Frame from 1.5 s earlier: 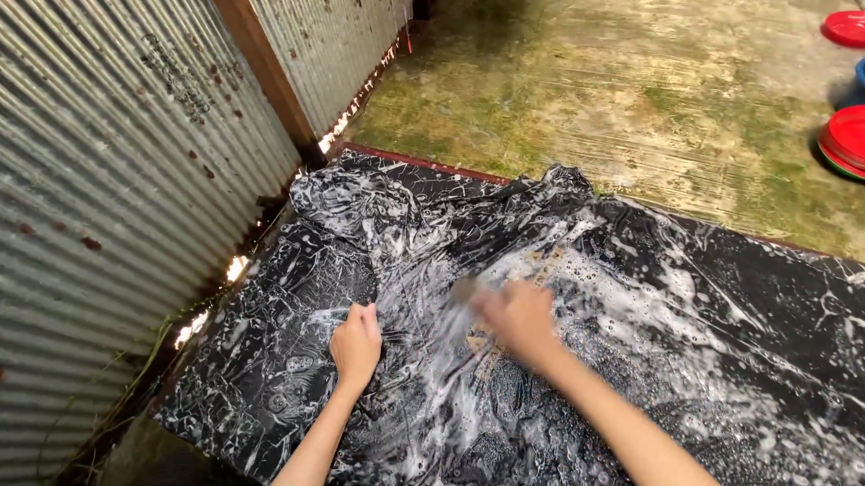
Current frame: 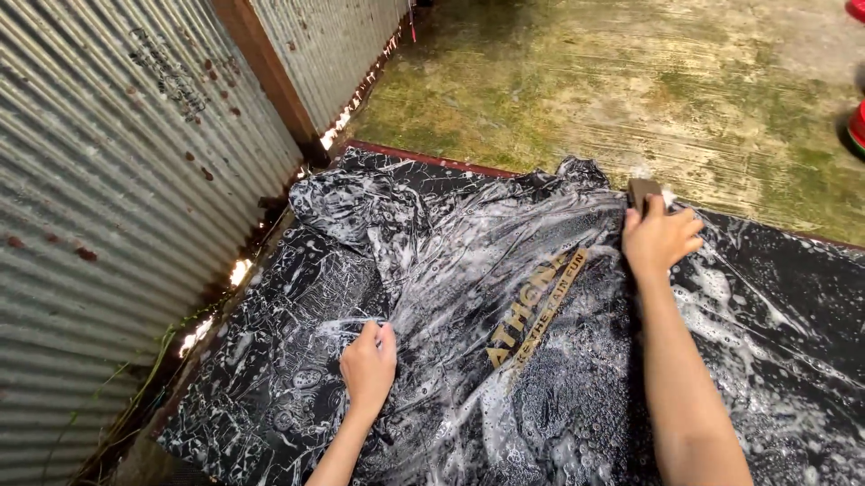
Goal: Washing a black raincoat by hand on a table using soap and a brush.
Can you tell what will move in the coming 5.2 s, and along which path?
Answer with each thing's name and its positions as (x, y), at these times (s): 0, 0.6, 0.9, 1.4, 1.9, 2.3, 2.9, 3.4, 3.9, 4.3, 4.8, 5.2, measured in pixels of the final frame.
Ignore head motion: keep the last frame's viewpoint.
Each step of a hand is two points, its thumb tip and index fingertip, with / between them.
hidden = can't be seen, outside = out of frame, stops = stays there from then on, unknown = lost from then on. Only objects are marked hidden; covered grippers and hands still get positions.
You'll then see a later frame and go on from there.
brown scrub brush: (645, 198) (789, 253) (644, 230) (660, 260) (730, 345) (591, 287) (462, 356) (512, 348) (465, 440) (443, 298) (466, 230) (557, 187)
right hand: (615, 213)/(631, 200) (756, 259)/(789, 261) (655, 252)/(669, 235) (665, 291)/(673, 280) (717, 377)/(730, 364) (577, 317)/(588, 300) (492, 353)/(487, 342) (551, 345)/(543, 345) (484, 433)/(497, 433) (461, 326)/(455, 307) (483, 247)/(484, 232) (537, 206)/(552, 189)

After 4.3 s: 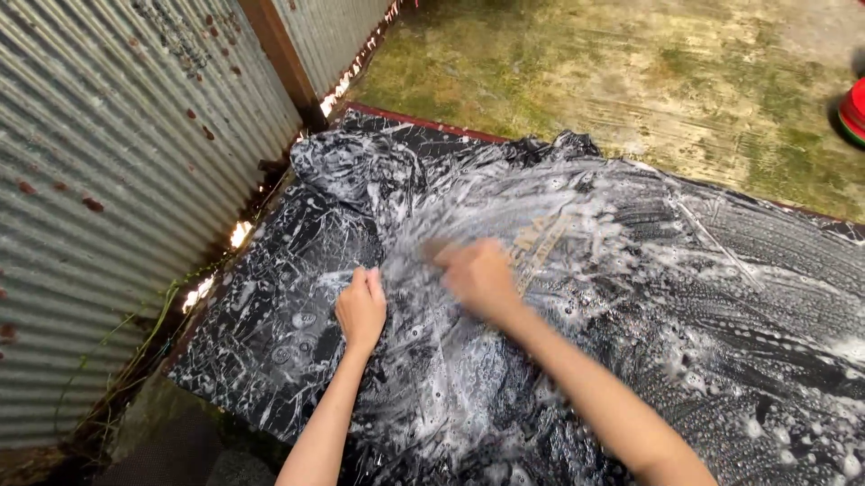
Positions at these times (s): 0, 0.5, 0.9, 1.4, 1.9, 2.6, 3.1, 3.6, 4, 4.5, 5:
brown scrub brush: (439, 254) (463, 194) (552, 155) (695, 186) outside (856, 259) (770, 250) (730, 241) (749, 282) (862, 380) (804, 468)
left hand: (375, 273)/(370, 286) (374, 272)/(370, 284) (374, 273)/(369, 285) (374, 274)/(368, 283) (367, 275)/(358, 287) (364, 276)/(352, 289) (366, 278)/(354, 287) (368, 278)/(357, 289) (373, 278)/(362, 284) (624, 342)/(618, 296) (628, 338)/(618, 294)
right hand: (455, 281)/(450, 263) (479, 210)/(481, 196) (533, 172)/(547, 157) (672, 197)/(691, 189) outside (835, 278)/(850, 275) (758, 280)/(760, 274) (704, 266)/(714, 253) (714, 308)/(730, 283) (823, 403)/(849, 393) outside/(839, 480)

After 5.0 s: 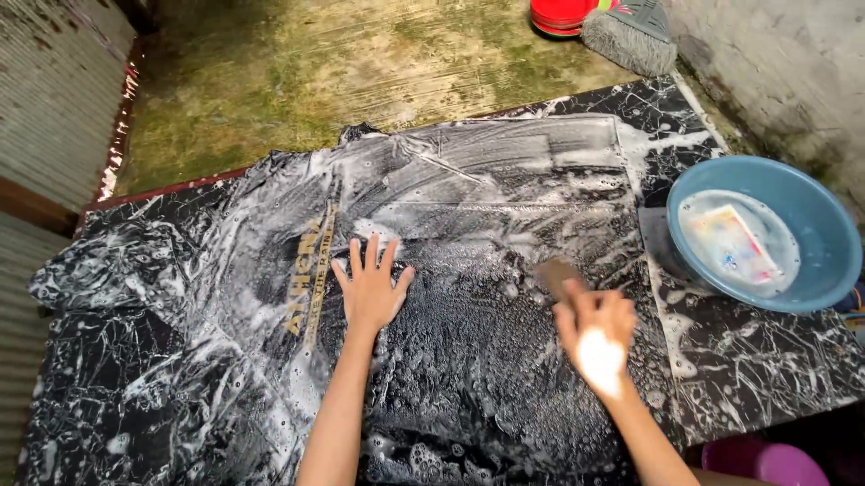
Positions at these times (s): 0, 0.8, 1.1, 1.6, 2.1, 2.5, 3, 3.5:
brown scrub brush: (561, 282) (561, 153) (643, 134) (491, 138) (377, 144) (278, 185) (211, 247) (291, 247)
left hand: (412, 267)/(392, 237) (411, 268)/(392, 240) (413, 267)/(394, 239) (414, 268)/(387, 238) (416, 258)/(373, 231) (416, 261)/(372, 229) (418, 255)/(372, 226) (443, 314)/(419, 275)
right hand: (571, 297)/(581, 276) (554, 171)/(563, 162) (605, 141)/(617, 134) (479, 159)/(485, 140) (370, 171)/(367, 155) (294, 223)/(283, 206) (239, 278)/(223, 263) (315, 270)/(301, 252)

